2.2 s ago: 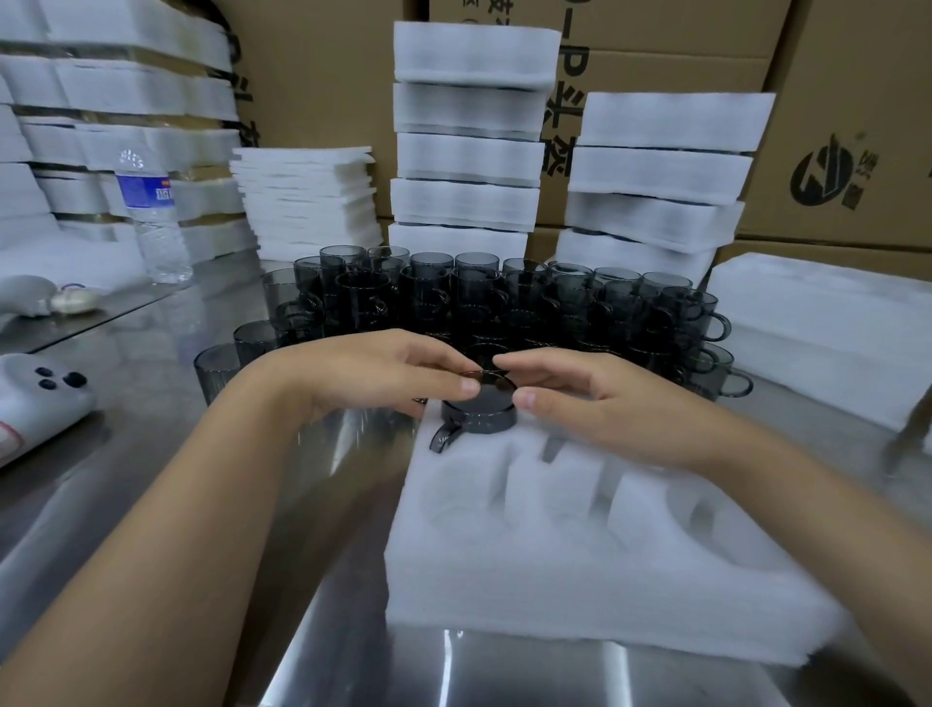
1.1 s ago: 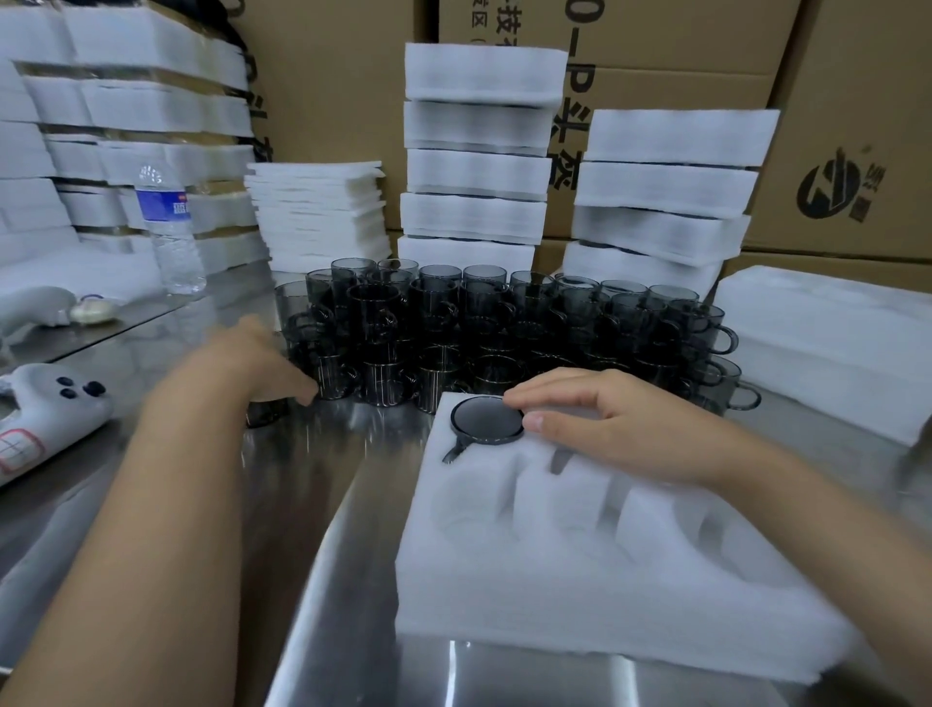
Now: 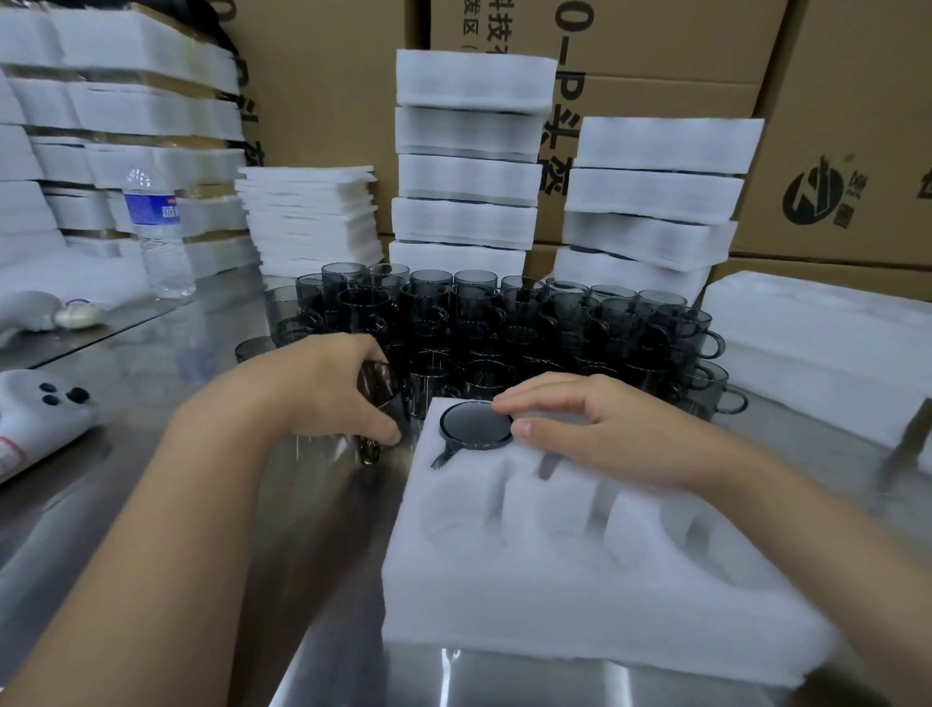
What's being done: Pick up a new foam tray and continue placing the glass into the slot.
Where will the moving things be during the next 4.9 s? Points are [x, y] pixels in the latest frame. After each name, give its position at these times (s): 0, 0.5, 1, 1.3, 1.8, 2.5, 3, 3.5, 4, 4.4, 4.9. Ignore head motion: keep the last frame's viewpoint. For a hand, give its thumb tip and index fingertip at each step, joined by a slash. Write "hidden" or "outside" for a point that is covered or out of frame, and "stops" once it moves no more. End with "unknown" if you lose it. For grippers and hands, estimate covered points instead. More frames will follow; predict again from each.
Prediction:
smoky glass mug: [367, 399] [493, 322] [577, 362] [589, 367] [572, 353] [577, 363] [578, 370] [583, 388] [578, 406] [577, 416] [575, 423]
left hand: [400, 438]/[388, 381] [509, 360]/[495, 244] [583, 423]/[554, 283] [563, 398]/[551, 321] [534, 388]/[529, 326] [556, 399]/[547, 338] [556, 385]/[573, 372] [564, 399]/[580, 373] [555, 416]/[578, 387] [558, 405]/[561, 410] [550, 428]/[567, 395]
right hand: [509, 427]/[481, 412] [534, 376]/[500, 352] [582, 312]/[533, 334] [586, 312]/[559, 333] [594, 308]/[542, 317] [577, 309]/[550, 328] [576, 314]/[561, 358] [587, 327]/[575, 373] [571, 343]/[600, 389] [570, 343]/[599, 399] [561, 367]/[567, 402]

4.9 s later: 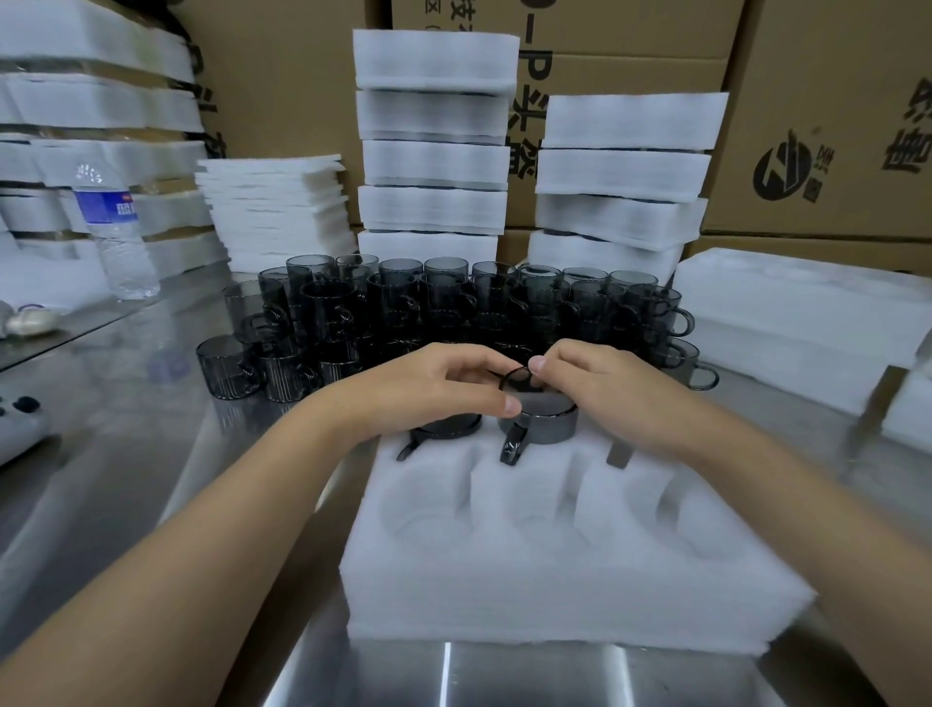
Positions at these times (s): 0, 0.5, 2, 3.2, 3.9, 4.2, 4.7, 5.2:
smoky glass mug: [328, 309] [328, 309] [329, 313] [513, 317] [522, 322] [524, 322] [512, 321] [527, 321]
left hand: [518, 413]/[536, 379] [533, 409]/[541, 400] [372, 332]/[348, 288] [492, 384]/[515, 335] [478, 376]/[509, 282] [504, 396]/[506, 264] [521, 409]/[504, 251] [520, 407]/[521, 268]
right hand: [528, 351]/[537, 386] [514, 377]/[536, 416] [519, 383]/[536, 420] [553, 300]/[543, 315] [550, 308]/[553, 292] [553, 299]/[556, 292] [552, 315]/[523, 269] [531, 354]/[520, 275]

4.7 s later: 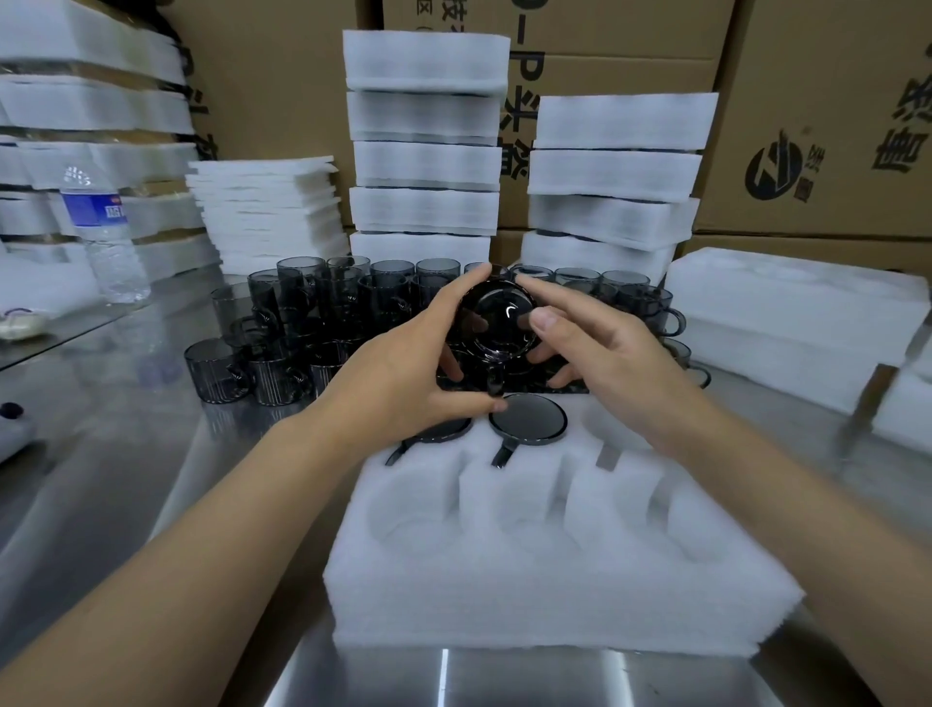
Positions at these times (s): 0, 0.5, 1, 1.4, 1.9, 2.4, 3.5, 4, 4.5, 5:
smoky glass mug: [498, 322] [514, 323] [516, 323] [592, 333] [635, 400] [627, 416] [618, 424] [611, 419] stops
smoky glass mug: [234, 309] [234, 309] [234, 309] [234, 309] [234, 309] [234, 309] [234, 309] [247, 307] [258, 306] [340, 280]
left hand: [510, 411]/[492, 252] [509, 409]/[509, 269] [511, 411]/[505, 263] [512, 391]/[508, 291] [489, 379]/[505, 338] [488, 380]/[506, 343] [474, 358]/[470, 376] [326, 322]/[268, 269] [267, 327]/[267, 286] [346, 292]/[358, 254]
right hand: [539, 316]/[511, 270] [520, 356]/[509, 276] [517, 370]/[509, 267] [574, 352]/[564, 297] [660, 417]/[608, 382] [650, 458]/[596, 408] [640, 456]/[589, 416] [638, 454]/[583, 416] [624, 443]/[576, 409] [621, 442]/[573, 407]

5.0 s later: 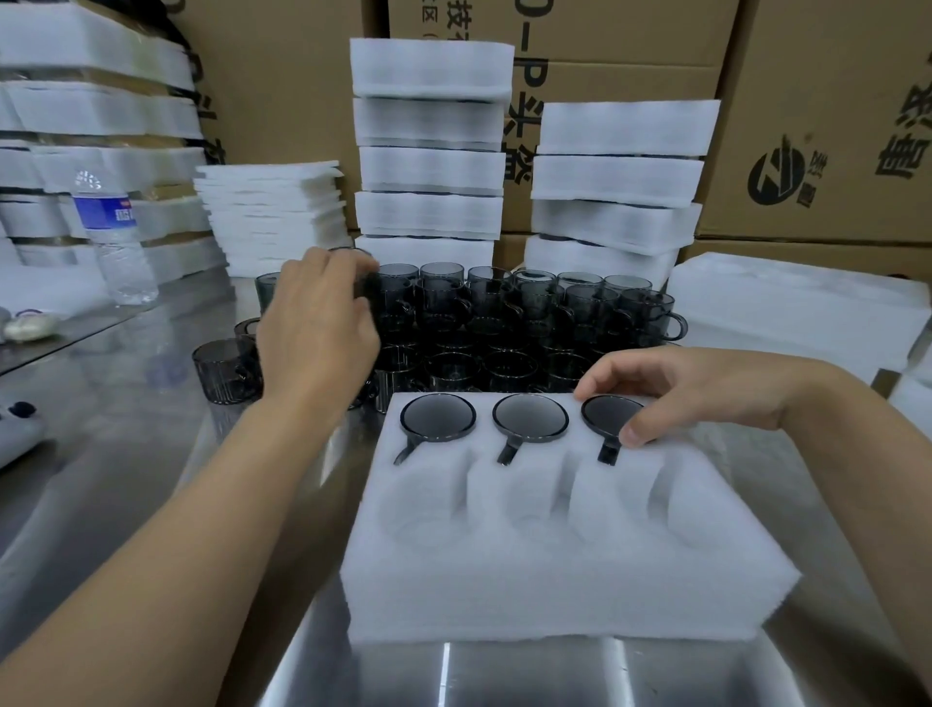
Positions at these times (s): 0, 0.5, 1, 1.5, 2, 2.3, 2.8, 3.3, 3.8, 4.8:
smoky glass mug: [347, 284] [462, 333] [518, 332] [515, 341] [515, 348] [519, 346] [522, 341] [536, 338] [543, 338] [450, 423]
left hand: [352, 296]/[364, 259] [469, 334]/[494, 308] [508, 349]/[526, 321] [527, 391]/[501, 289] [526, 394]/[505, 315] [527, 390]/[503, 306] [525, 382]/[503, 305] [510, 360]/[510, 308] [505, 339]/[469, 325] [448, 436]/[485, 407]
right hand: [623, 445]/[575, 410] [532, 305]/[522, 322] [527, 319]/[523, 316] [532, 345]/[528, 314] [531, 349]/[522, 317] [534, 335]/[521, 318] [536, 318]/[518, 318] [545, 308]/[527, 315] [554, 294]/[531, 314] [488, 427]/[464, 355]

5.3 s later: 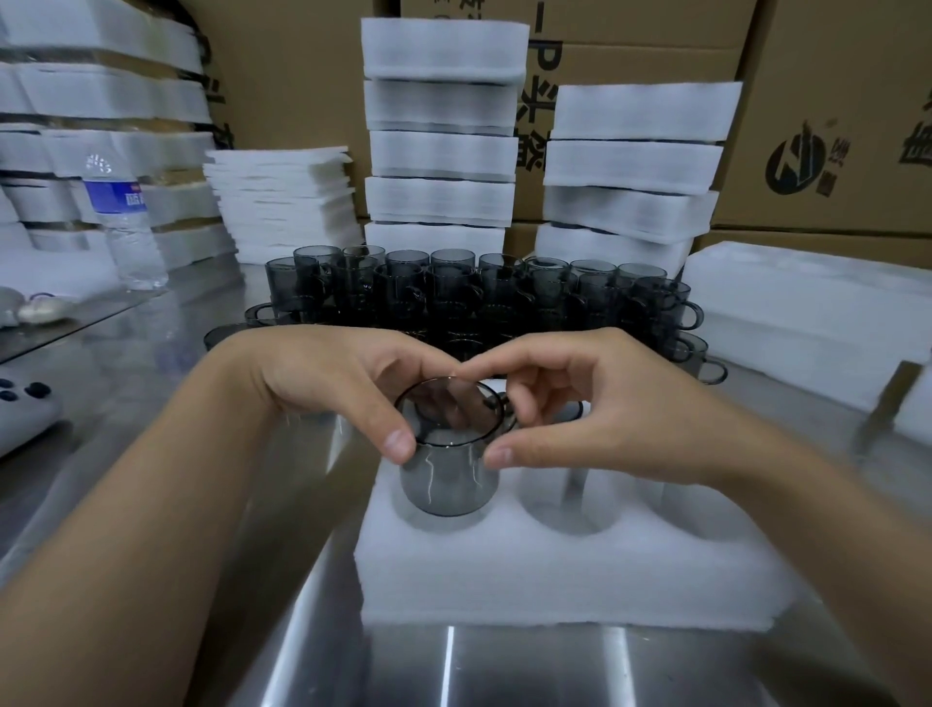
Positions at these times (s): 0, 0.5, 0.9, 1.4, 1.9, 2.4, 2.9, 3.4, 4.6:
smoky glass mug: [450, 445] [438, 464] [438, 468] [438, 469] [444, 474] [444, 482] stops
left hand: [426, 473]/[474, 413] [433, 464]/[482, 426] [454, 420]/[478, 389] [444, 416]/[455, 400] [425, 443]/[401, 406] [402, 470]/[347, 427] [396, 478]/[347, 459] [482, 339]/[432, 355] [516, 373]/[477, 389]
right hand: [480, 466]/[446, 382] [487, 471]/[454, 409] [489, 425]/[470, 400] [484, 435]/[484, 402] [490, 381]/[465, 363] [468, 446]/[461, 397] [469, 478]/[455, 393] [516, 405]/[484, 367] [586, 358]/[583, 352]

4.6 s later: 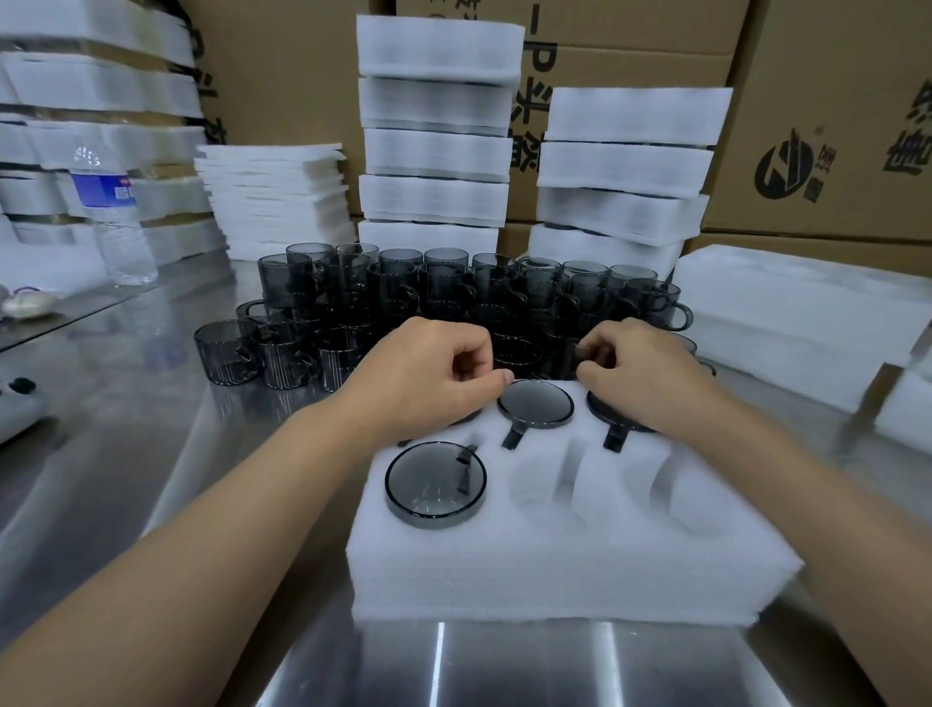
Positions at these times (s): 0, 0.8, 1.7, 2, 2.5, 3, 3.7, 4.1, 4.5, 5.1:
smoky glass mug: [590, 359] [515, 327] [511, 331] [519, 327] [518, 329] [522, 333] [546, 366] [576, 435] [561, 462] [559, 468]
left hand: [508, 371]/[470, 387] [524, 379]/[497, 264] [513, 378]/[516, 287] [522, 381]/[520, 289] [509, 380]/[523, 283] [519, 383]/[503, 307] [541, 438]/[523, 344] [540, 432]/[545, 381] [536, 407]/[548, 383] [537, 420]/[548, 389]
right hand: [578, 358]/[575, 351] [529, 350]/[528, 335] [510, 375]/[506, 286] [522, 371]/[512, 280] [565, 332]/[553, 263] [569, 329]/[549, 283] [528, 377]/[548, 321] [588, 462]/[556, 398] [583, 548]/[547, 433] [607, 556]/[557, 437]

